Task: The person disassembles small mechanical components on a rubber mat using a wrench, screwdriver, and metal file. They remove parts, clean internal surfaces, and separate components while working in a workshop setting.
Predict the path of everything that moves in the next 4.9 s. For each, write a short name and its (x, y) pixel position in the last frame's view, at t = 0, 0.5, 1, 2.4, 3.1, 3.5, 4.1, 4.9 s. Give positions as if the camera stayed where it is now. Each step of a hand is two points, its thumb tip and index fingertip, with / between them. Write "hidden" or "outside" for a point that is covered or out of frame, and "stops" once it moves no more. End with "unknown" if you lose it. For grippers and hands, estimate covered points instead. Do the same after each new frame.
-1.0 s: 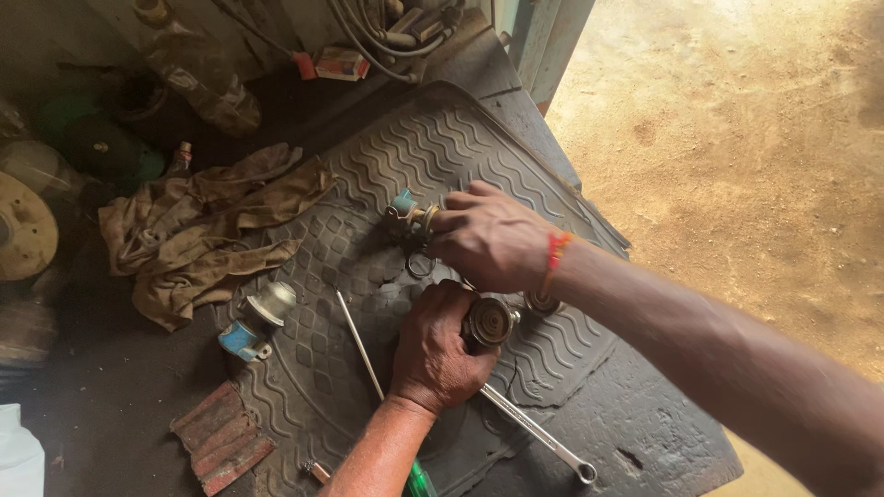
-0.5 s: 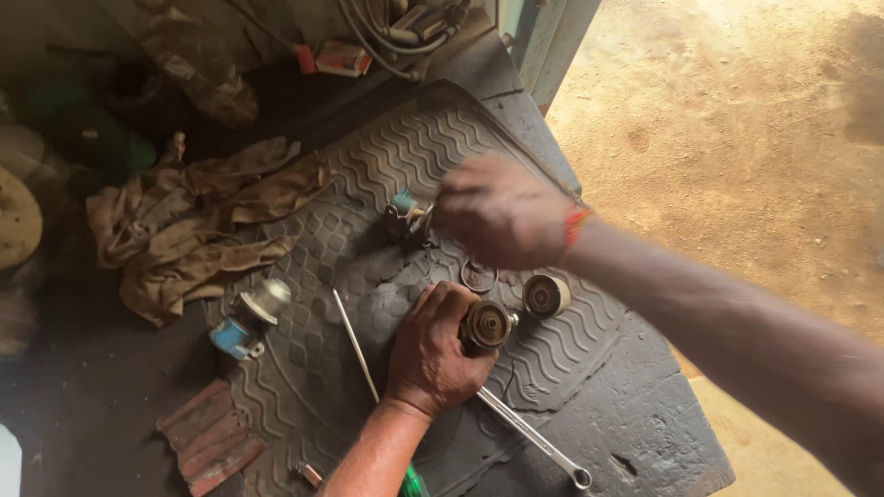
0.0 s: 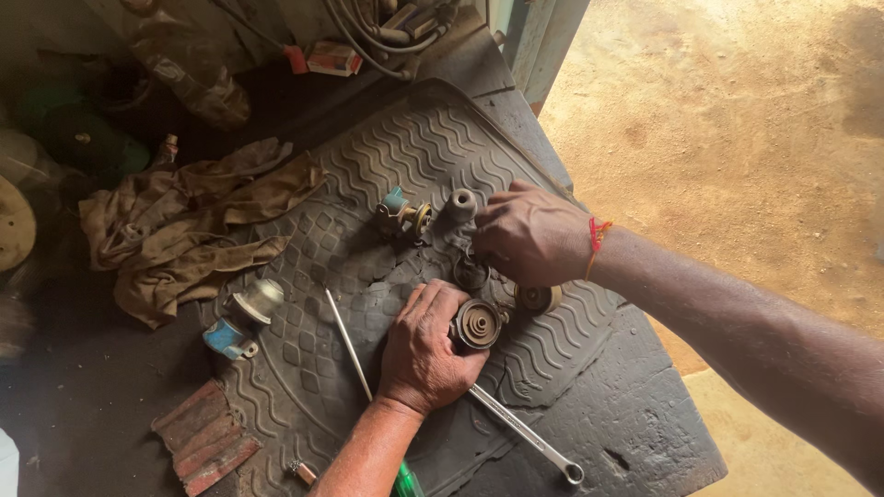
round metal pump housing with coil spring: (475, 326) (475, 326) (475, 325) (443, 257) stops
thin dark metal rings: (470, 273) (467, 274) hidden (441, 171) stops
thin metal file: hidden hidden hidden (589, 240) (524, 205) (526, 204) (530, 199) (528, 194)
left hand: (482, 335)/(467, 304) (482, 332)/(467, 303) (481, 337)/(466, 308) (452, 270)/(437, 253) stops
right hand: (492, 267)/(490, 262) (500, 289)/(495, 282) (457, 188)/(465, 185) (602, 254)/(598, 248) (547, 204)/(542, 200) (545, 203)/(543, 200) (547, 193)/(545, 198) (545, 189)/(547, 196)

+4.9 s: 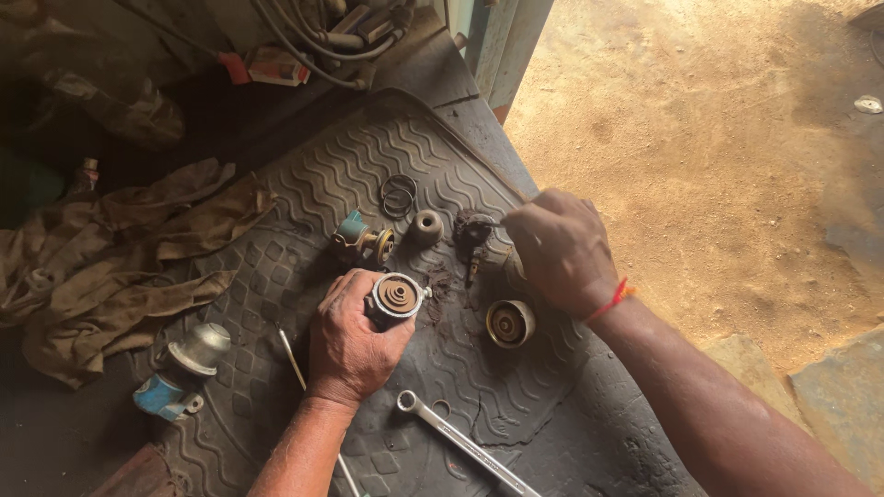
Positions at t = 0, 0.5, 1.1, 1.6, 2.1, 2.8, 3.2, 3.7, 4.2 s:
round metal pump housing with coil spring: (395, 297) (395, 297) (397, 298) (395, 298) (397, 299) (388, 292) (382, 291) (404, 357) (411, 350)
thin metal file: (490, 225) (487, 224) (487, 241) (480, 251) (490, 270) (545, 282) (567, 322) (566, 382) (451, 367)
dark round washer disc: (475, 231) (474, 231) (473, 252) (452, 286) stops
small brass spindle: (472, 268) (472, 268) (474, 286) (457, 322) stops
left hand: (410, 309)/(391, 291) (410, 309)/(391, 291) (409, 309)/(390, 292) (410, 309)/(390, 293) (409, 309)/(390, 292) (408, 304)/(388, 288) (404, 307)/(385, 291) (421, 365)/(403, 342) (428, 360)/(406, 344)
right hand: (508, 220)/(510, 227) (506, 222)/(504, 228) (507, 228)/(510, 245) (493, 238)/(494, 245) (510, 267)/(512, 271) (560, 290)/(561, 290) (583, 343)/(591, 337) (582, 399)/(589, 398) (464, 374)/(471, 377)

